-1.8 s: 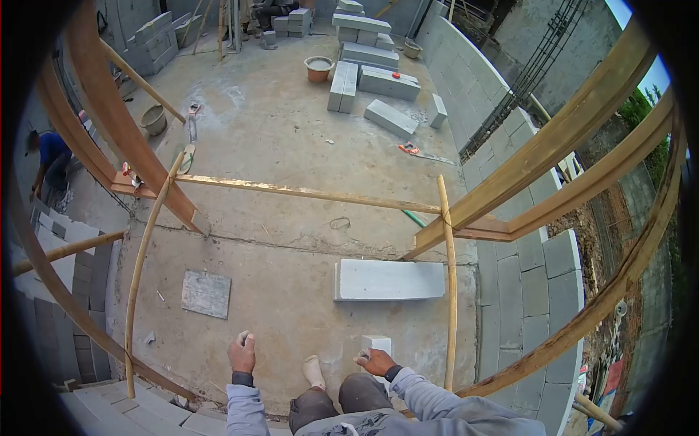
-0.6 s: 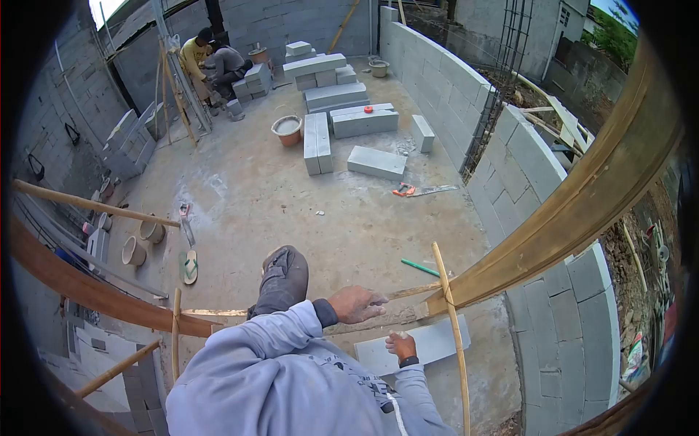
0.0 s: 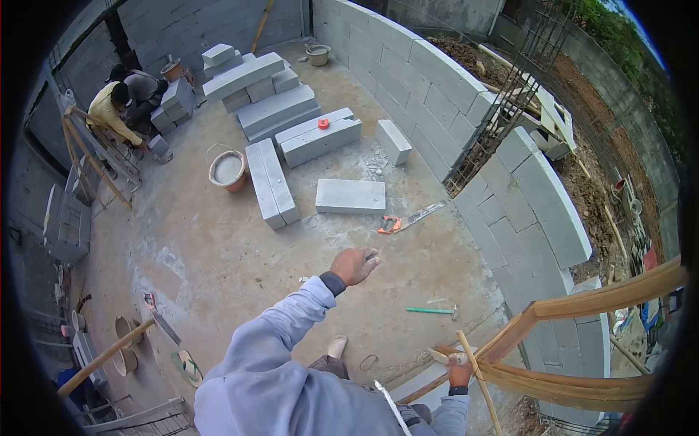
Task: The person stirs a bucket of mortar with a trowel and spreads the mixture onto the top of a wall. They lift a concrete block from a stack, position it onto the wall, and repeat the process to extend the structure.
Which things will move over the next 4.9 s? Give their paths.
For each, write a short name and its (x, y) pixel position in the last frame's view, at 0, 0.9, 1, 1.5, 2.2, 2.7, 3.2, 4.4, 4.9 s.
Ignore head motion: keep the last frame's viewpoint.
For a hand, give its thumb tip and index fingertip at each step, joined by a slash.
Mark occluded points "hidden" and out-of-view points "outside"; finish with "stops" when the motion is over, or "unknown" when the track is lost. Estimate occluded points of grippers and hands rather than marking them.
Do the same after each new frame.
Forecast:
orange tape measure: (323, 124) (323, 124) (323, 124) (323, 124) (326, 122) (380, 123) (396, 129) hidden hidden
left hand: (378, 266)/(374, 259) (288, 103)/(283, 105) (281, 96)/(276, 98) (325, 110)/(312, 108) (331, 120)/(324, 119) (366, 121)/(360, 128) (330, 117)/(324, 121) (311, 36)/(310, 40) (290, 44)/(289, 48)
right hand: (451, 359)/(451, 358) (401, 111)/(402, 114) (399, 66)/(400, 68) (382, 133)/(385, 137) (362, 108)/(365, 112) (376, 123)/(383, 125) (391, 131)/(400, 134) (350, 31)/(354, 34) (339, 41)/(343, 42)

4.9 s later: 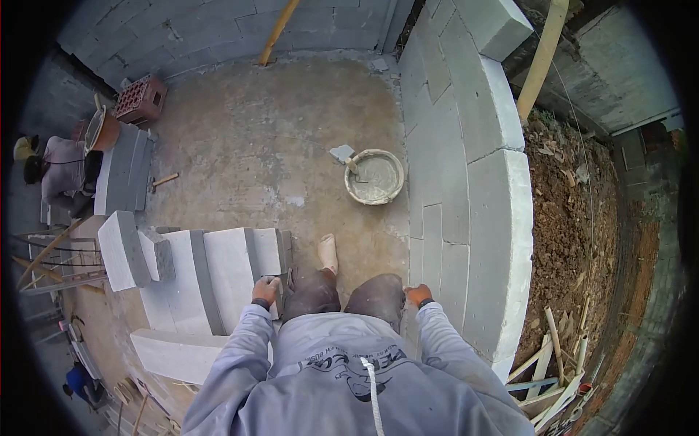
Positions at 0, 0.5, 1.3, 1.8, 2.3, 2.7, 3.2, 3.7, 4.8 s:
trowel with wooden handle: (357, 173) (357, 173) (361, 179) (377, 180) (367, 194) (373, 192) (399, 172) (517, 92) (525, 279)
left hand: (276, 280)/(275, 283) (275, 265)/(278, 263) (295, 237)/(297, 241) (298, 227)/(299, 232) (296, 228)/(297, 236) (291, 228)/(291, 234) (285, 203)/(284, 208) (275, 207)/(276, 212) (402, 160)/(395, 164)
right hand: (407, 287)/(413, 292) (349, 182)/(355, 191) (361, 175)/(359, 180) (376, 185)/(384, 189) (360, 202)/(362, 205) (367, 208)/(368, 210) (398, 196)/(395, 200) (509, 116)/(513, 120) (503, 308)/(518, 305)

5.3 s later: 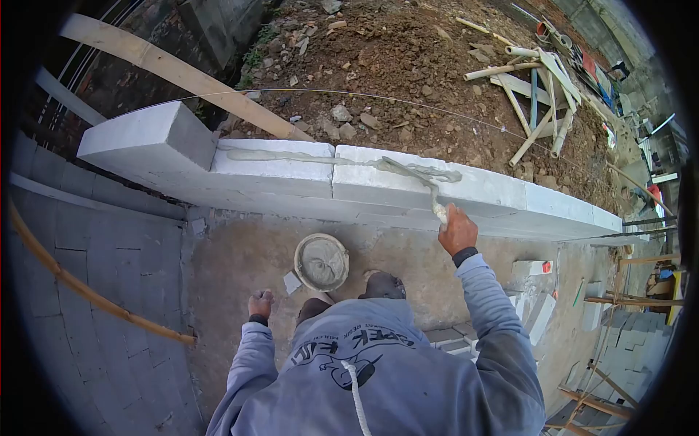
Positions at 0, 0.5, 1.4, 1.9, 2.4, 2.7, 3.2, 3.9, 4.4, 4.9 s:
trowel with wooden handle: (429, 187) (374, 209) (366, 206) (233, 192) (250, 209) (348, 198) (418, 247) (319, 271) (320, 261) (344, 269)
left hand: (269, 291)/(271, 296) (258, 291)/(256, 293) (255, 296)/(255, 301) (244, 309)/(248, 314) (252, 302)/(255, 308) (257, 293)/(260, 299) (257, 294)/(259, 299) (251, 312)/(255, 318) (297, 367)/(301, 369) (285, 329)/(286, 331)
right hand: (445, 225)/(450, 208) (369, 241)/(381, 229) (357, 222)/(364, 229) (223, 204)/(238, 206) (249, 228)/(272, 222) (342, 214)/(363, 218) (411, 264)/(419, 271) (326, 288)/(339, 281) (326, 270)/(328, 266) (360, 280)/(361, 268)

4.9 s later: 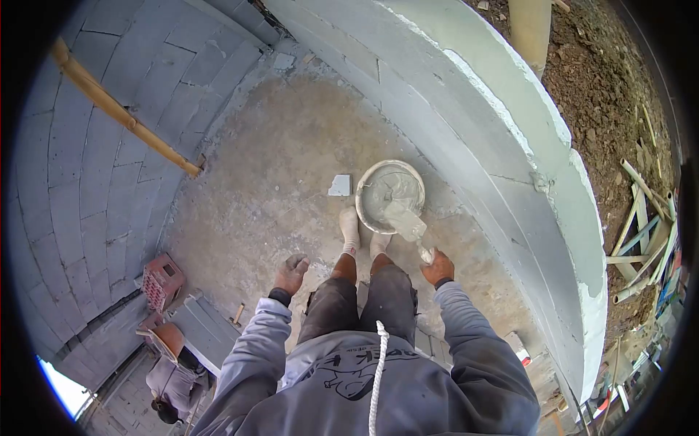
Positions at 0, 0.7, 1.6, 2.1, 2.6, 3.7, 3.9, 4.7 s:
trowel with wooden handle: (416, 238) (407, 65) (386, 128) (414, 70) outside (549, 268) (557, 293) (409, 224)
left hand: (307, 261)/(305, 259) (270, 227)/(269, 221) (231, 172)/(233, 174) (297, 229)/(294, 220) (237, 291)/(241, 293) (249, 263)/(251, 263) (243, 240)/(246, 240) (315, 332)/(318, 331)
right hand: (422, 264)/(432, 252) (336, 98)/(354, 102) (289, 163)/(330, 164) (328, 93)/(372, 100) (157, 1)/outside (508, 275)/(532, 287) (518, 294)/(537, 305) (416, 241)/(430, 235)

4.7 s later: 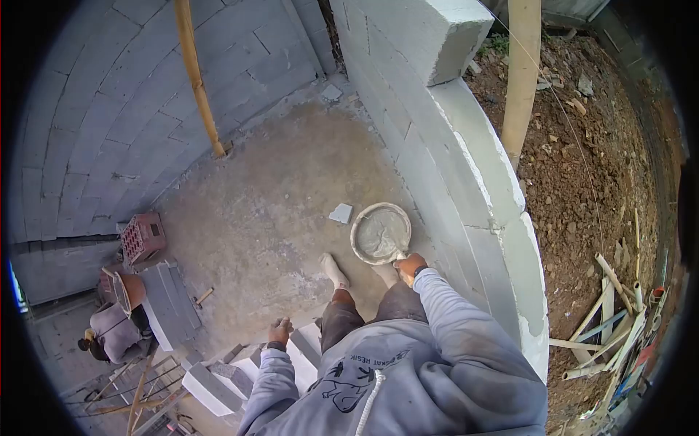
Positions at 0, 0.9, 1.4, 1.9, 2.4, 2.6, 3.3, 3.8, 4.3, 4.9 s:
trowel with wooden handle: (393, 250) (358, 240) hidden hidden hidden hidden hidden hidden hidden (396, 244)
long light-gray concrete block: (210, 392) (210, 392) (210, 392) (293, 430) (289, 405) (291, 407) (299, 423) (306, 432) (291, 408) (349, 377)
left hand: (287, 317)/(289, 319) (363, 407)/(367, 406) outside/(353, 435) outside/(325, 431) outside/(316, 435) outside outside outside outside (348, 398)/(365, 391)
right hand: (395, 264)/(407, 264) (337, 273)/(342, 271) (308, 404)/(304, 389) outside/(293, 426) outside/(276, 431) outside/(280, 434) outside outside outside outside

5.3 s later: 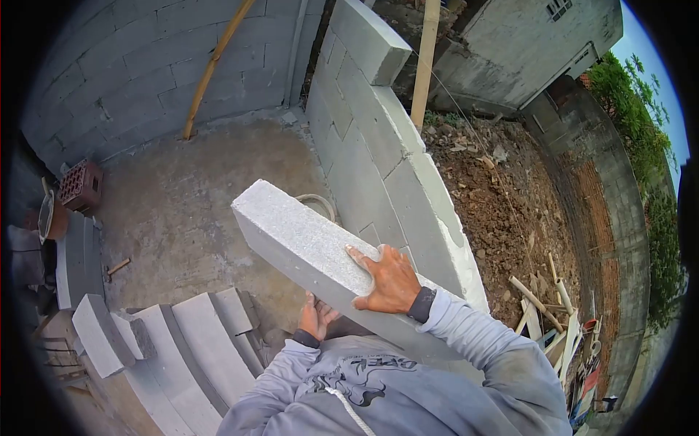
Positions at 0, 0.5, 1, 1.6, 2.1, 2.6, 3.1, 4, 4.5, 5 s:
long light-gray concrete block: (336, 272) (427, 154) (426, 115) (422, 111) (419, 109) (418, 109) (416, 110) (422, 105) (421, 151) (420, 153)
left hand: (310, 290)/(325, 289) (392, 179)/(396, 184) (401, 146)/(402, 145) (399, 137)/(399, 140) (400, 130)/(397, 137) (400, 124)/(398, 133) (400, 123)/(399, 132) (389, 90)/(381, 97) (394, 49)/(383, 56) (384, 46)/(376, 50)
right hand: (363, 300)/(355, 249) (454, 189)/(466, 143) (446, 132)/(458, 102) (441, 126)/(452, 98) (440, 127)/(450, 99) (440, 127)/(450, 100) (439, 125)/(451, 98) (440, 123)/(452, 98) (501, 223)/(528, 224) (443, 232)/(462, 226)

